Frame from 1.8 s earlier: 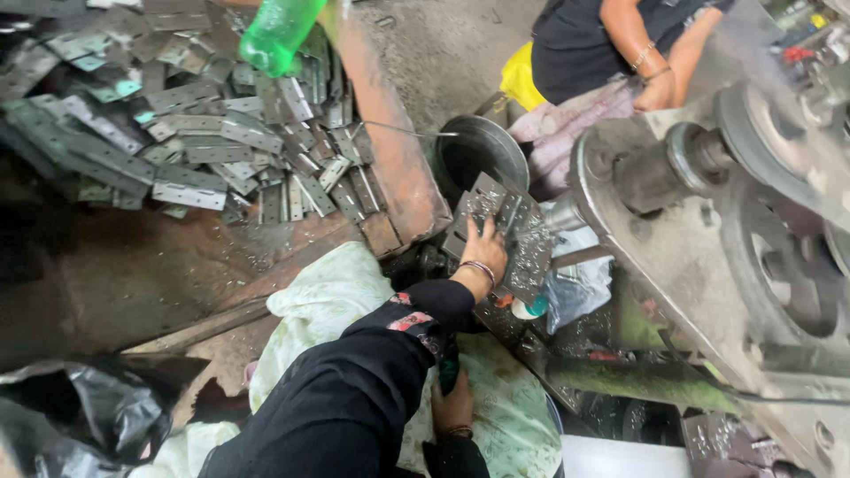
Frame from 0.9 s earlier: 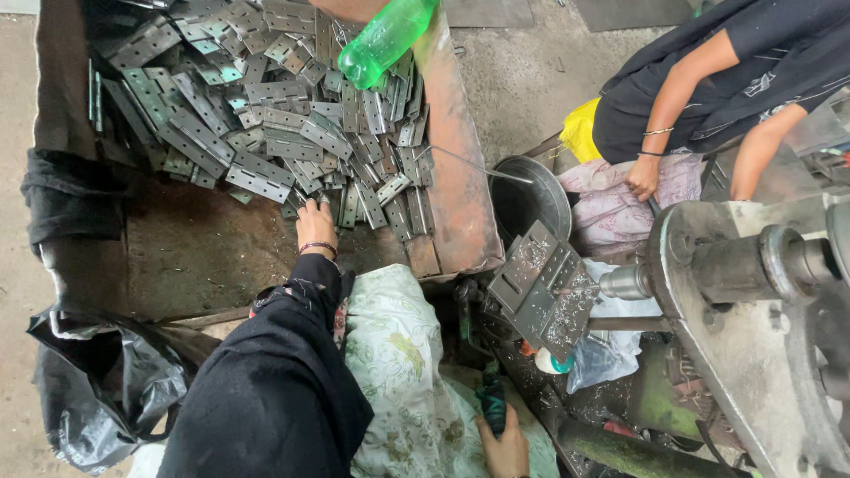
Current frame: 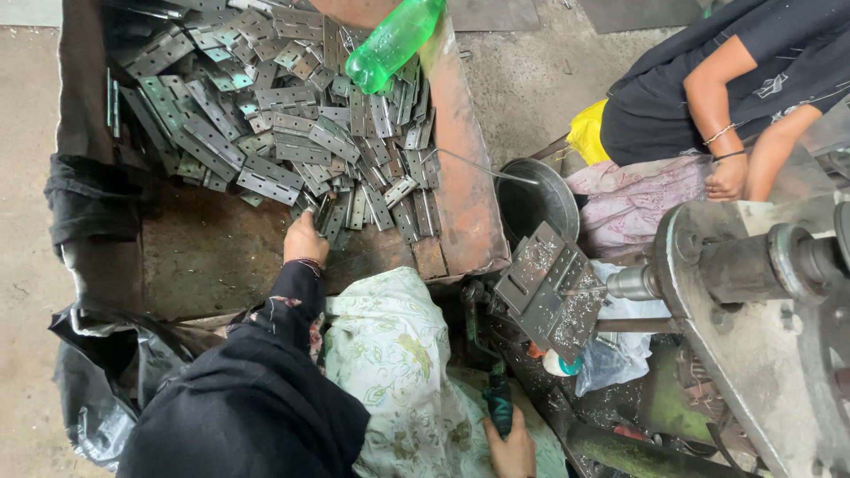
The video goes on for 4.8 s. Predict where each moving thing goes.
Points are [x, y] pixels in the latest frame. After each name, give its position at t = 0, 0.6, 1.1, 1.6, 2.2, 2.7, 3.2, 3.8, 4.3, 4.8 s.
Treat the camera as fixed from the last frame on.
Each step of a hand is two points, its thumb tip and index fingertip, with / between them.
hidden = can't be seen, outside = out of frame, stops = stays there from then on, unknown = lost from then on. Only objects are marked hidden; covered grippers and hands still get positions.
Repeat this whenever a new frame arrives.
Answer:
green-wrapped lever handle: [499, 404] [498, 404] [500, 395] [500, 396] [495, 397] [475, 404] [470, 398] [468, 410] [480, 401] [489, 394]
steel hinge: [331, 222] [407, 233] [559, 280] [571, 280] [570, 274] [572, 269] [573, 260] [571, 272] [565, 270] [563, 268]
left hand: [315, 233]/[311, 211] [389, 235]/[385, 205] [528, 294]/[535, 273] [534, 317]/[530, 307] [532, 322]/[526, 308] [534, 316]/[532, 302] [537, 306]/[535, 292] [540, 307]/[541, 291] [542, 296]/[544, 278] [542, 297]/[540, 282]
right hand: [485, 421]/[510, 405] [486, 418]/[512, 401] [486, 409]/[513, 391] [486, 410]/[515, 391] [482, 414]/[508, 399] [462, 416]/[494, 399] [451, 414]/[480, 403] [449, 419]/[484, 406] [468, 415]/[491, 403] [474, 411]/[493, 402]

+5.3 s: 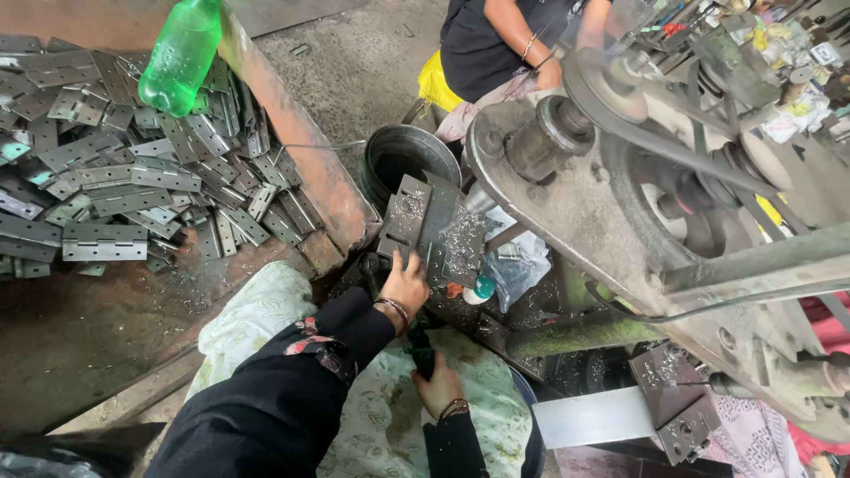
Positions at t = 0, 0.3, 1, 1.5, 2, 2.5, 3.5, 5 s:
green-wrapped lever handle: [422, 356] [423, 349] [419, 336] [417, 350] [417, 357] [410, 363] [424, 348] [420, 343]
steel hinge: [428, 263] [428, 258] [433, 256] [431, 231] [437, 222] [437, 218] [441, 215] [373, 208]
left hand: [419, 292]/[420, 280] [427, 272]/[428, 261] [425, 257]/[423, 238] [429, 267]/[425, 257] [429, 264]/[426, 253] [431, 259]/[429, 246] [431, 257]/[428, 244] [369, 222]/[368, 210]
right hand: [415, 371]/[434, 350] [419, 362]/[433, 347] [432, 299]/[438, 271] [411, 366]/[435, 338] [410, 377]/[434, 346] [402, 385]/[428, 357] [417, 364]/[438, 348] [414, 358]/[432, 339]

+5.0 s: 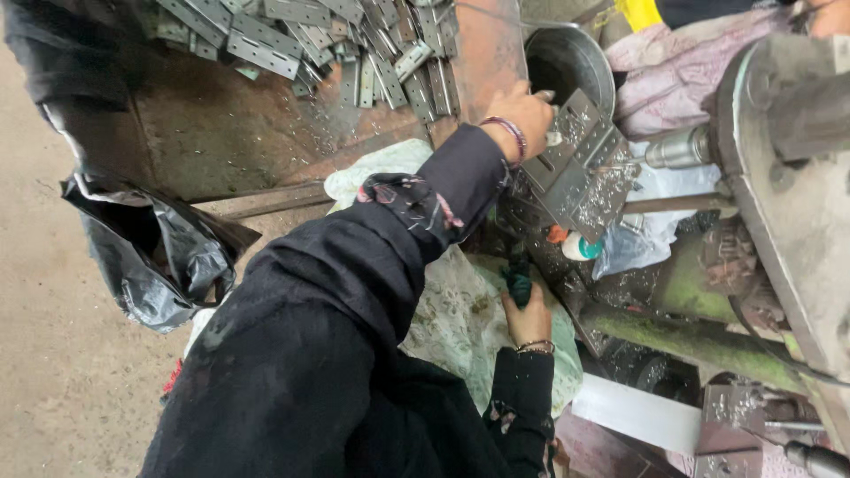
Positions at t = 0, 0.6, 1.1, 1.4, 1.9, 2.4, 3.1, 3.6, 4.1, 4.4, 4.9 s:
green-wrapped lever handle: [518, 284] [521, 294] [524, 294] [523, 294] [525, 291] [534, 288] [504, 290] [505, 294] [499, 292] [514, 290] [501, 288]
steel hinge: [357, 82] [357, 82] [380, 89] [349, 120] [502, 124] [612, 166] [617, 152] [615, 163] [615, 156] [613, 155] [622, 144]
left hand: [537, 140]/[540, 127] [361, 117]/[361, 93] [366, 104]/[362, 77] [335, 127]/[327, 93] [477, 118]/[488, 71] [560, 223]/[560, 203] [571, 217]/[570, 203] [573, 217]/[572, 203] [572, 212]/[571, 200] [571, 207]/[569, 197] [580, 199]/[579, 185]
right hand: [506, 295]/[529, 285] [508, 306]/[528, 296] [510, 308]/[529, 299] [508, 308]/[529, 298] [508, 302]/[533, 292] [514, 302]/[541, 291] [485, 304]/[512, 297] [493, 302]/[520, 295] [482, 298]/[509, 296] [497, 304]/[523, 295] [488, 298]/[514, 293]

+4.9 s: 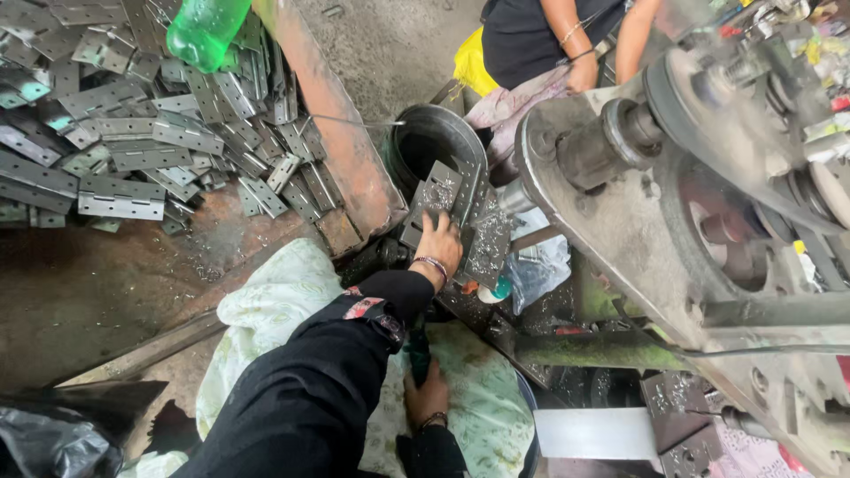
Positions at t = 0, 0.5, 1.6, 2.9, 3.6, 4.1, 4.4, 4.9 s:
green-wrapped lever handle: [418, 357] [412, 362] [429, 360] [438, 351] [431, 335] [439, 340] [421, 361] [436, 355]
steel hinge: [469, 198] [462, 211] [462, 212] [452, 254] [456, 255] [461, 241] [460, 231] [464, 219]
left hand: [455, 253]/[452, 240] [456, 246]/[452, 233] [454, 246]/[451, 233] [449, 290]/[450, 278] [443, 254]/[444, 239] [449, 275]/[445, 264] [450, 269]/[446, 259] [452, 267]/[447, 256]
right hand: [411, 371]/[436, 356] [404, 372]/[432, 354] [417, 375]/[438, 363] [432, 358]/[448, 351] [452, 298]/[458, 268] [441, 345]/[459, 317] [414, 377]/[439, 353] [426, 375]/[449, 352]

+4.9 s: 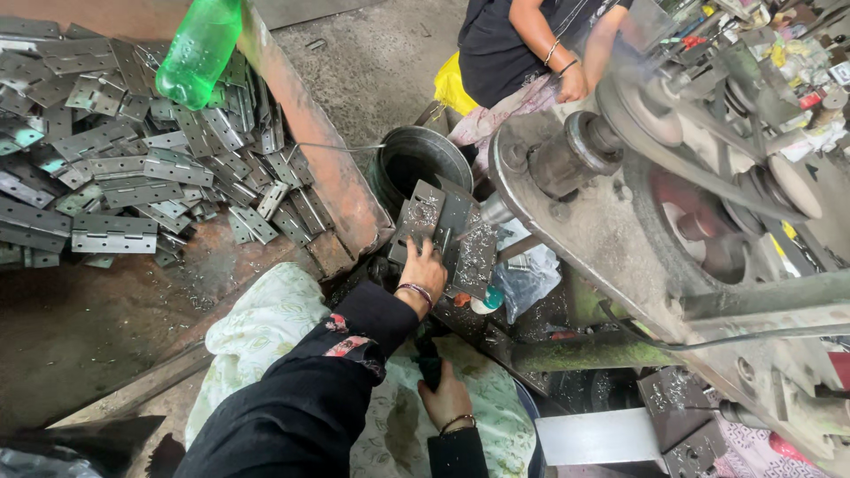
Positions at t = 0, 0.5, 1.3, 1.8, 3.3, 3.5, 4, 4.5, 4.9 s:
steel hinge: [254, 223] [254, 223] [254, 223] [254, 223] [254, 223] [248, 222] [236, 255] [225, 261] [362, 235]
left hand: [440, 277]/[435, 267] [439, 274]/[434, 264] [441, 261]/[437, 250] [438, 268]/[434, 256] [272, 232]/[267, 218] [264, 224]/[244, 211] [232, 275]/[230, 251] [217, 273]/[207, 247] [344, 228]/[348, 195]
right hand: [422, 386]/[443, 362] [412, 387]/[436, 364] [413, 392]/[435, 373] [404, 385]/[425, 365] [424, 383]/[444, 361] [426, 383]/[446, 362] [425, 382]/[444, 360] [427, 385]/[448, 362] [419, 378]/[439, 356]

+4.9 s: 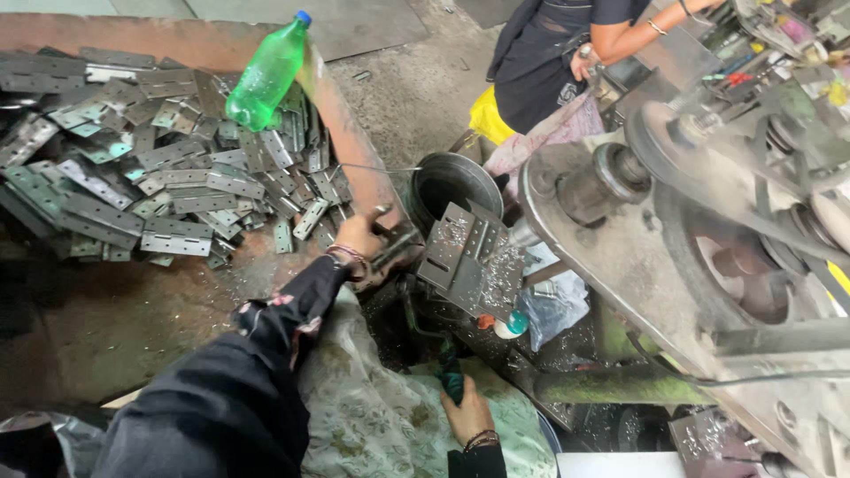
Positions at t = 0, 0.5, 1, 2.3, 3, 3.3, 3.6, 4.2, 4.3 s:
green-wrapped lever handle: [452, 376] [451, 378] [438, 385] [443, 385] [436, 388] [433, 381] [445, 385] [443, 379] [446, 376]
steel hinge: [396, 248] [480, 250] [486, 234] [483, 233] [481, 241] [480, 238] [477, 247] [477, 241] [473, 251]
left hand: [380, 240]/[386, 210] [457, 293]/[454, 279] [468, 293]/[464, 284] [467, 290]/[464, 281] [469, 275]/[468, 267] [467, 279]/[464, 268] [469, 277]/[467, 266] [465, 275]/[464, 264] [462, 284]/[458, 276]
right hand: [442, 394]/[463, 375] [442, 394]/[467, 376] [429, 397]/[455, 381] [434, 402]/[457, 387] [428, 403]/[451, 391] [424, 399]/[449, 386] [437, 402]/[460, 387] [433, 395]/[453, 384] [438, 394]/[458, 383]

